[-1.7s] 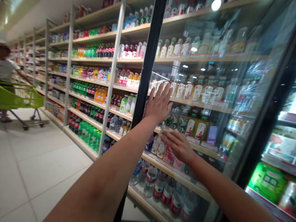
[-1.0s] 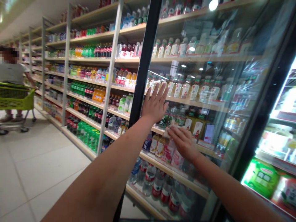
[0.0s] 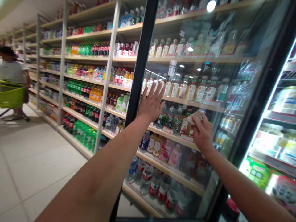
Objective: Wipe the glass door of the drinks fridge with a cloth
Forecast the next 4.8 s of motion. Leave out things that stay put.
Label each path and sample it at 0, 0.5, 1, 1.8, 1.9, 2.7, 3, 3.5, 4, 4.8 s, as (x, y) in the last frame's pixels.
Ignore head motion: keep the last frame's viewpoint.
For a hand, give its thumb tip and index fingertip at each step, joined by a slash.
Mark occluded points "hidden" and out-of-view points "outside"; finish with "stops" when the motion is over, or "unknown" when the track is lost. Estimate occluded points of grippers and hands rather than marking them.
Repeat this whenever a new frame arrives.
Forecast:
small white cloth: (195, 117) (183, 127) (178, 127) (177, 104) (179, 91) (171, 88) (167, 99) (178, 97) (187, 94) (198, 107)
right hand: (192, 128)/(190, 119) (186, 135)/(182, 126) (182, 133)/(177, 125) (180, 109)/(178, 98) (181, 101)/(179, 88) (175, 93)/(171, 81) (173, 105)/(169, 95) (181, 102)/(177, 91) (189, 103)/(186, 91) (200, 114)/(198, 104)

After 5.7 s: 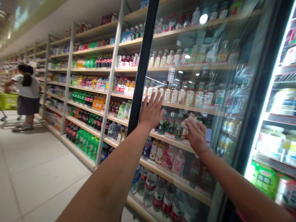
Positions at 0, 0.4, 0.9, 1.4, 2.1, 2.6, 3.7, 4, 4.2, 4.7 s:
small white cloth: (189, 121) (175, 117) (161, 128) (164, 127) (170, 139) (187, 129) (187, 150) (195, 144) (199, 141) (195, 149)
left hand: (163, 110)/(163, 96) (163, 110)/(163, 96) (161, 109)/(163, 97) (153, 125)/(156, 113) (152, 132)/(152, 121) stops
right hand: (192, 127)/(187, 119) (181, 121)/(174, 113) (164, 133)/(157, 127) (166, 136)/(160, 130) (173, 144)/(167, 138) (186, 139)/(181, 130) (193, 157)/(183, 151) (198, 144)/(193, 140) (202, 148)/(196, 140) (202, 154)/(193, 146)

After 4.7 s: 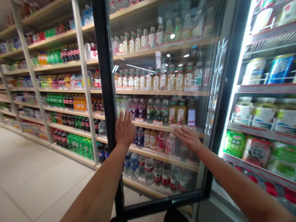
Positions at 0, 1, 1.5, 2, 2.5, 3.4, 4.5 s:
small white cloth: (176, 131) (184, 125) (182, 123) (161, 134) (151, 142) (142, 133) (158, 135)
right hand: (183, 134)/(175, 129) (188, 132)/(182, 126) (184, 131)/(180, 122) (166, 137)/(161, 129) (155, 144)/(147, 139) (145, 139)/(138, 134) (161, 138)/(154, 132)

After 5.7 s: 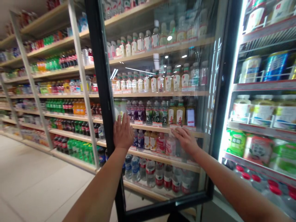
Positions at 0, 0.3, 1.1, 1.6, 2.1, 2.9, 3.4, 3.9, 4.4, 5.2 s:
small white cloth: (174, 131) (181, 130) (162, 129) (148, 127) (143, 148) (126, 127) (136, 128) (150, 136) (156, 140) (151, 129)
left hand: (132, 126)/(129, 115) (132, 127)/(128, 115) (132, 127)/(129, 116) (146, 137)/(148, 125) (138, 153)/(147, 147) (127, 136)/(129, 127) (136, 135)/(140, 126) (144, 140)/(151, 132) (153, 141)/(158, 136) (145, 135)/(153, 127)
right hand: (179, 135)/(172, 129) (185, 133)/(180, 126) (167, 133)/(160, 125) (146, 136)/(143, 126) (176, 137)/(175, 128) stops

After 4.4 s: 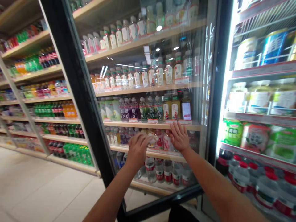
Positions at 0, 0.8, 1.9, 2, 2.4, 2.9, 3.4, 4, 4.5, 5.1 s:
small white cloth: (149, 139) (142, 128) (140, 116) (151, 127) (150, 124) (158, 131) (157, 128) (142, 108) (142, 114) (154, 129)
left hand: (146, 141)/(151, 134) (137, 135)/(144, 126) (140, 126)/(146, 117) (146, 132)/(154, 125) (147, 131)/(154, 124) (152, 134)/(160, 128) (150, 132)/(159, 127) (140, 120)/(148, 113) (140, 123)/(149, 116) (148, 136)/(157, 129)

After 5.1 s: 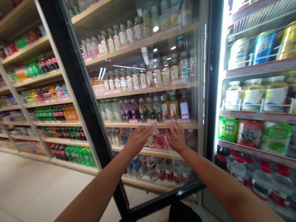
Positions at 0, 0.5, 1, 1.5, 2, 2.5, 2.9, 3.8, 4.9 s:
small white cloth: (153, 129) (141, 133) (146, 130) (143, 118) (148, 106) (153, 101) (153, 103) (151, 101) (140, 108)
left hand: (148, 135)/(156, 129) (140, 136)/(141, 133) (131, 128)/(127, 117) stops
right hand: (168, 133)/(167, 123) (152, 138)/(143, 134) (151, 134)/(143, 127) (151, 124)/(143, 117) (154, 117)/(147, 109) (158, 112)/(152, 104) (159, 113)/(153, 105) (158, 108)/(151, 101) (146, 116)/(138, 110)

